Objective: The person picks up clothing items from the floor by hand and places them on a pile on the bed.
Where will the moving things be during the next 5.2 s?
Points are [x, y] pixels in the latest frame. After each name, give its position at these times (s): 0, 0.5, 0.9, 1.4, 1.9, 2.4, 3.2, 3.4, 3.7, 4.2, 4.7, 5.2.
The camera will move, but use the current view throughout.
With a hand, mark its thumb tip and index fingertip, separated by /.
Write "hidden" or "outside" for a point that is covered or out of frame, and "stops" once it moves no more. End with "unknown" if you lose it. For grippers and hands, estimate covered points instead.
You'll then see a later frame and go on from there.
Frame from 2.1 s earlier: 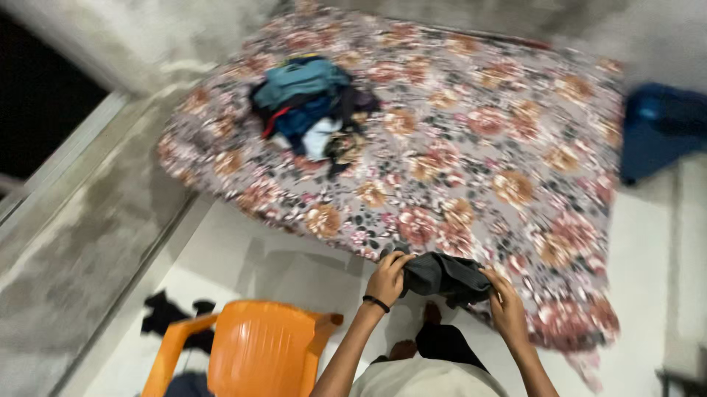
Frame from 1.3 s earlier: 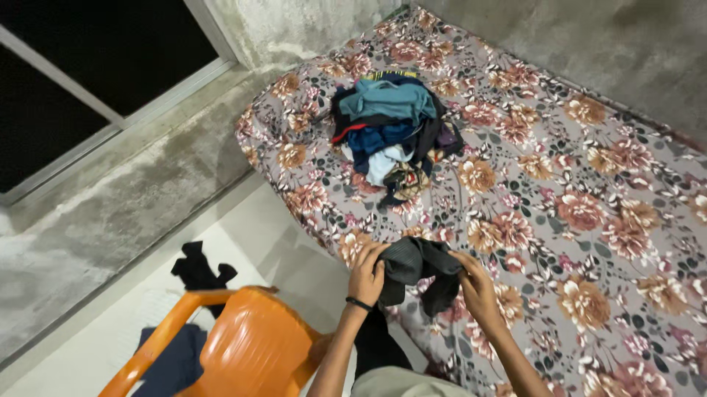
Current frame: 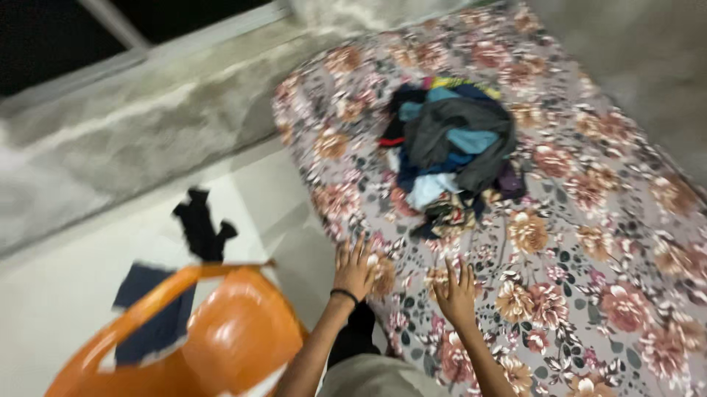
left hand: [377, 271]/[368, 243] [311, 367]/[286, 347] [303, 390]/[277, 371] outside outside outside outside outside outside outside outside outside
right hand: [435, 282]/[449, 259] [388, 330]/[386, 298] [365, 362]/[357, 331] outside outside outside outside outside outside outside outside outside

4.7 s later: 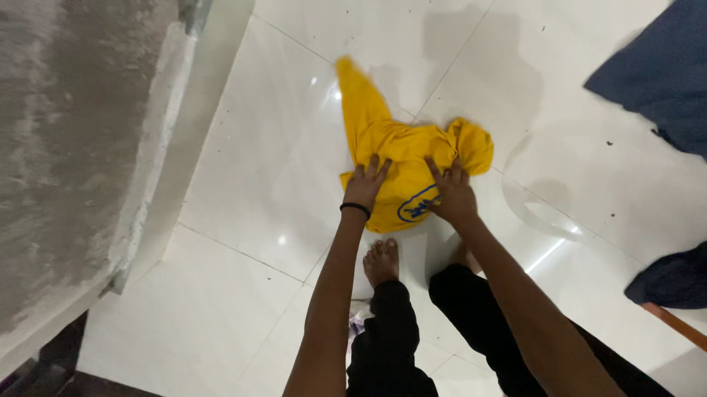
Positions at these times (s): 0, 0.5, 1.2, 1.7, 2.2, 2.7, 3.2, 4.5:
yellow shirt with blue logo: [407, 165] [429, 293] hidden hidden outside outside outside hidden
left hand: [370, 187]/[387, 163] [400, 315]/[398, 283] unknown
right hand: [424, 208]/[431, 157] [469, 300]/[480, 254] outside unknown

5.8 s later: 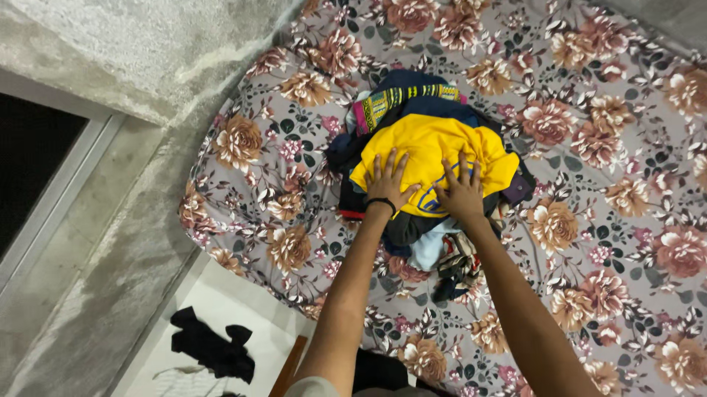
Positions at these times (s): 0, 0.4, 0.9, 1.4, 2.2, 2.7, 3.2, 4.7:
yellow shirt with blue logo: [433, 160] [419, 168] [419, 168] [419, 168] hidden hidden hidden hidden
left hand: [419, 188]/[406, 154] [379, 279]/[364, 250] outside outside outside outside outside outside
right hand: [433, 187]/[443, 161] [447, 267]/[460, 242] [441, 392]/[436, 365] outside/[347, 376] outside outside outside outside

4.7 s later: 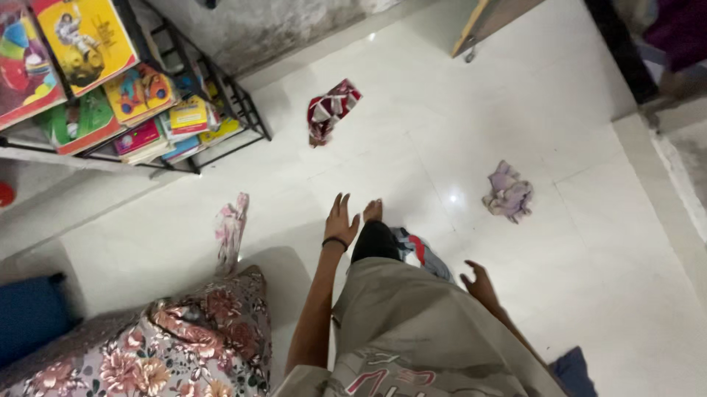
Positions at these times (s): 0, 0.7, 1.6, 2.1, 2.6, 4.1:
red, maroon and white patterned cloth: [330, 110] [330, 110] [331, 127] [363, 151] [365, 160] outside
left hand: [358, 221]/[347, 200] [356, 200]/[330, 198] [330, 151]/[323, 138] [361, 170]/[352, 165] [368, 181]/[356, 183] outside
right hand: [454, 279]/[462, 262] [410, 143]/[400, 129] [360, 117]/[340, 109] [381, 136]/[379, 141] [370, 137]/[362, 144] [274, 360]/[275, 377]

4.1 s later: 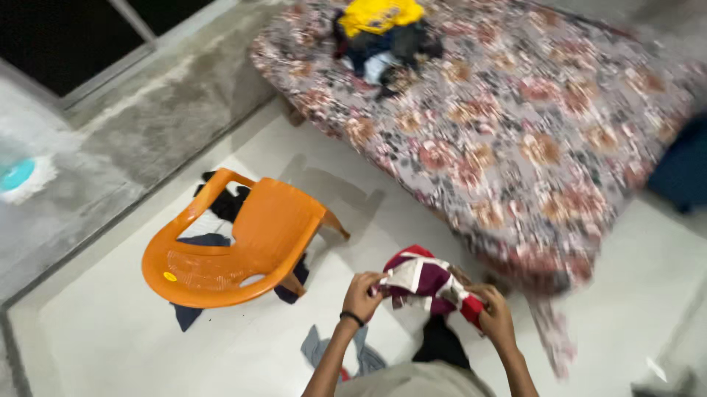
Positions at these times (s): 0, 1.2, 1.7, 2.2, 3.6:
red, maroon and white patterned cloth: [425, 281] [392, 98] [379, 45] outside hidden
left hand: [387, 301]/[385, 288] [360, 104]/[360, 93] [356, 54]/[354, 45] [364, 33]/[353, 14] [328, 221]/[321, 237]
right hand: [480, 310]/[471, 296] [433, 115]/[423, 100] [409, 63]/[400, 48] [397, 22]/outside [311, 159]/[300, 167]

